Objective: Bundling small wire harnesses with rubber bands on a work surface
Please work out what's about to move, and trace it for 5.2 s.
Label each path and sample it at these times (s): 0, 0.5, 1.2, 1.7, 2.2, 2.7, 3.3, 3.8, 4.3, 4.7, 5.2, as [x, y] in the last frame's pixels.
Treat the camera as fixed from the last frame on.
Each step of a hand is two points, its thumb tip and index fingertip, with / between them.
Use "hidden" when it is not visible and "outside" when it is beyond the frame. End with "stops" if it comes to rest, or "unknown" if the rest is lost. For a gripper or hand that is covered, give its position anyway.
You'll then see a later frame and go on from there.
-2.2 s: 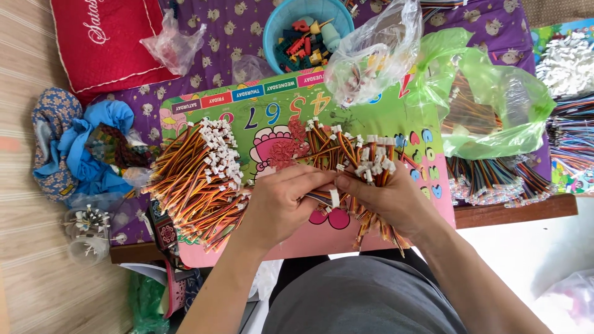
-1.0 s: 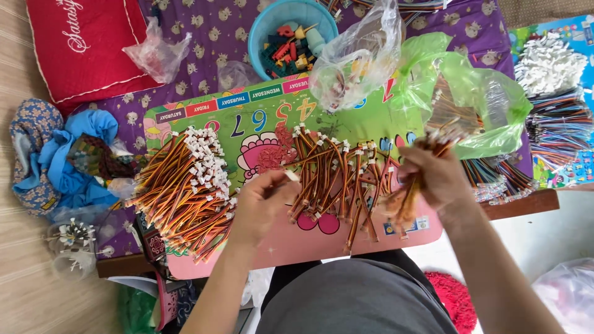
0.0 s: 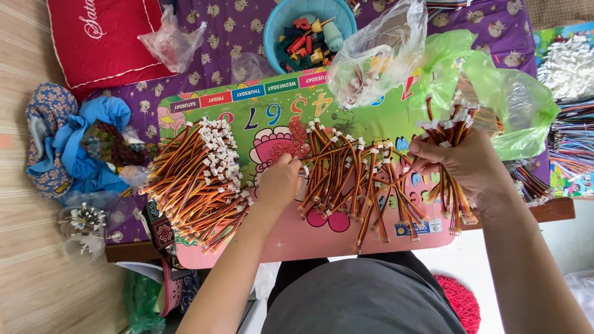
bundle of orange wire harnesses: [450, 158] [405, 169] [390, 183] [406, 176] [405, 178] [398, 178] [365, 194] [365, 199] [371, 206] [375, 206] [365, 200]
dark multicolored cable with wide white connector: [303, 171] [305, 167] [297, 173] [274, 175] [266, 167] [274, 168] [312, 190] [308, 201] [313, 213] [304, 220] [322, 206]
left hand: [295, 175]/[296, 173] [321, 173]/[321, 158] [312, 178]/[314, 174] [276, 180]/[273, 175] [267, 171]/[264, 170] [277, 171]/[272, 171] [319, 200]/[323, 184] [320, 210]/[323, 197] [325, 214]/[330, 203] [326, 239]/[333, 203] [327, 204]/[331, 188]
right hand: [411, 146]/[414, 148] [371, 160]/[380, 167] [360, 168]/[366, 170] [384, 157]/[382, 155] [381, 161]/[379, 159] [371, 158]/[373, 164] [325, 198]/[332, 196] [331, 203]/[335, 199] [329, 209]/[336, 208] [337, 211]/[341, 210] [334, 209]/[336, 209]

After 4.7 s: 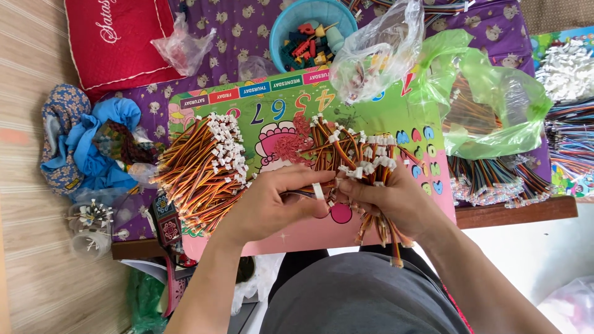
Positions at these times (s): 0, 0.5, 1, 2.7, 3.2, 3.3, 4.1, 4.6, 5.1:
bundle of orange wire harnesses: [373, 184] [364, 179] [351, 184] [446, 160] [394, 173] [393, 174] [385, 176] [452, 152] [381, 142]
dark multicolored cable with wide white connector: [306, 192] [322, 183] [330, 179] [325, 169] [338, 180] [337, 183] [322, 181] [278, 149] [274, 169]
left hand: [327, 208]/[333, 177] [328, 181]/[331, 167] [347, 190]/[335, 169] [345, 174]/[348, 161] [333, 182]/[360, 159] [333, 183]/[358, 163] [347, 192]/[349, 176] [298, 153]/[299, 152] [285, 172]/[278, 172]
right hand: [337, 189]/[341, 188] [334, 188]/[336, 188] [332, 182]/[324, 176] [408, 163]/[408, 156] [361, 175]/[368, 172] [361, 177]/[362, 170] [352, 185]/[358, 190] [428, 136]/[436, 133] [366, 153]/[380, 149]

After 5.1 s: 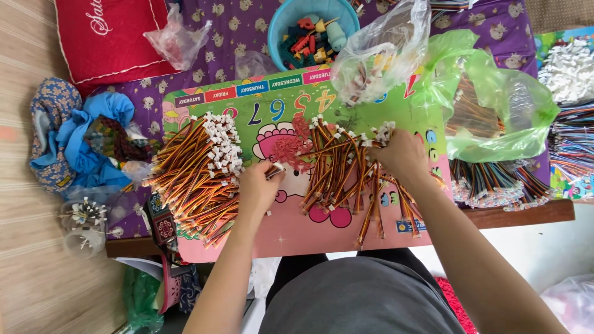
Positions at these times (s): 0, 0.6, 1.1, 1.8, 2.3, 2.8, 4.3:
bundle of orange wire harnesses: [385, 144] [416, 159] [373, 165] [371, 172] [374, 176] [379, 172] [417, 175]
dark multicolored cable with wide white connector: [275, 170] [295, 164] [282, 162] [315, 177] [322, 186] [313, 177] [296, 166]
left hand: [286, 173]/[279, 173] [298, 170]/[293, 166] [297, 174]/[298, 160] [325, 179]/[335, 166] [331, 188]/[339, 169] [347, 178]/[346, 157] [291, 175]/[291, 168]
right hand: [370, 155]/[384, 150] [384, 153]/[386, 152] [341, 174]/[344, 165] [333, 175]/[339, 176] [342, 180]/[348, 182] [350, 165]/[353, 172] [393, 170]/[380, 162]

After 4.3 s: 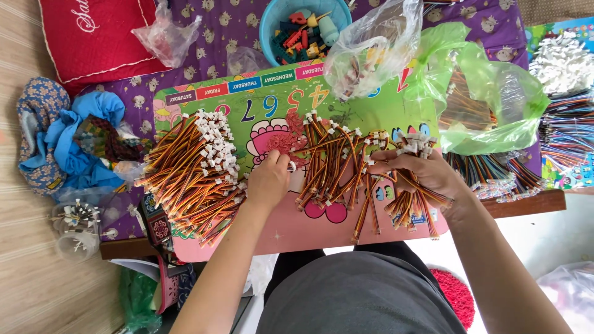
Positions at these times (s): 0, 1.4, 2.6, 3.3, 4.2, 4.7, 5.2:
bundle of orange wire harnesses: [411, 172] [363, 151] [400, 168] [403, 168] [405, 183] [413, 168] [386, 161]
dark multicolored cable with wide white connector: [291, 165] [280, 162] [340, 175] [336, 181] [315, 150] [328, 138] [287, 149]
left hand: [285, 174]/[286, 167] [295, 168]/[296, 159] [348, 174]/[356, 159] [351, 200]/[354, 163] [329, 157]/[322, 144] [337, 151]/[328, 144] [305, 163]/[297, 151]
right hand: [387, 167]/[374, 159] [354, 161]/[369, 163] [364, 168]/[368, 164] [362, 171]/[362, 165] [390, 162]/[388, 163] [390, 156]/[383, 146] [356, 159]/[354, 155]

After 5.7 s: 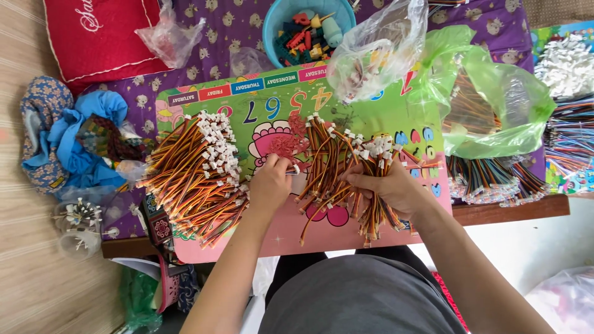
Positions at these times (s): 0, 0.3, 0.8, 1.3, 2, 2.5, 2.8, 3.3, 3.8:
bundle of orange wire harnesses: [377, 176] [362, 176] [361, 172] [361, 176] [367, 178] [407, 178] [420, 165] [396, 147] [413, 141]
dark multicolored cable with wide white connector: [291, 170] [286, 162] [311, 171] [308, 183] [318, 186] [319, 147] [335, 137] [357, 160] [277, 148]
left hand: [287, 174]/[288, 170] [292, 172]/[293, 168] [320, 173]/[327, 164] [316, 182]/[326, 168] [328, 189]/[332, 175] [346, 159]/[332, 153] [359, 146]/[349, 152] [371, 160]/[366, 167] [291, 157]/[288, 153]
right hand: [345, 177]/[349, 175] [327, 174]/[329, 171] [326, 169]/[329, 166] [329, 177]/[330, 167] [331, 182]/[337, 180] [389, 154]/[393, 158] [395, 142]/[404, 147] [372, 130]/[369, 126] [389, 134]/[389, 131]

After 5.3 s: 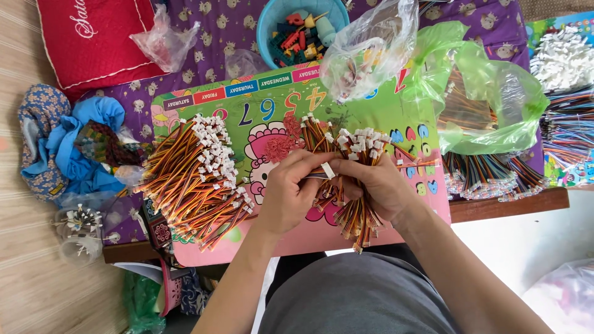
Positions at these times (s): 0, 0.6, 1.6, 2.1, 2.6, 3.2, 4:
bundle of orange wire harnesses: [362, 174] [367, 173] [358, 178] [431, 150] [394, 143] [390, 155] [346, 169]
dark multicolored cable with wide white connector: [317, 173] [314, 181] [316, 185] [332, 170] [323, 170] [265, 151] [302, 165]
left hand: [322, 170]/[334, 157] [320, 177]/[327, 165] [322, 186]/[326, 174] [341, 175]/[333, 170] [333, 177]/[330, 173] [263, 158]/[259, 153] [305, 168]/[308, 160]
right hand: [329, 166]/[333, 162] [331, 174]/[338, 162] [328, 179]/[338, 177] [423, 128]/[419, 133] [366, 143]/[379, 155] [360, 156]/[373, 161] [316, 162]/[318, 160]

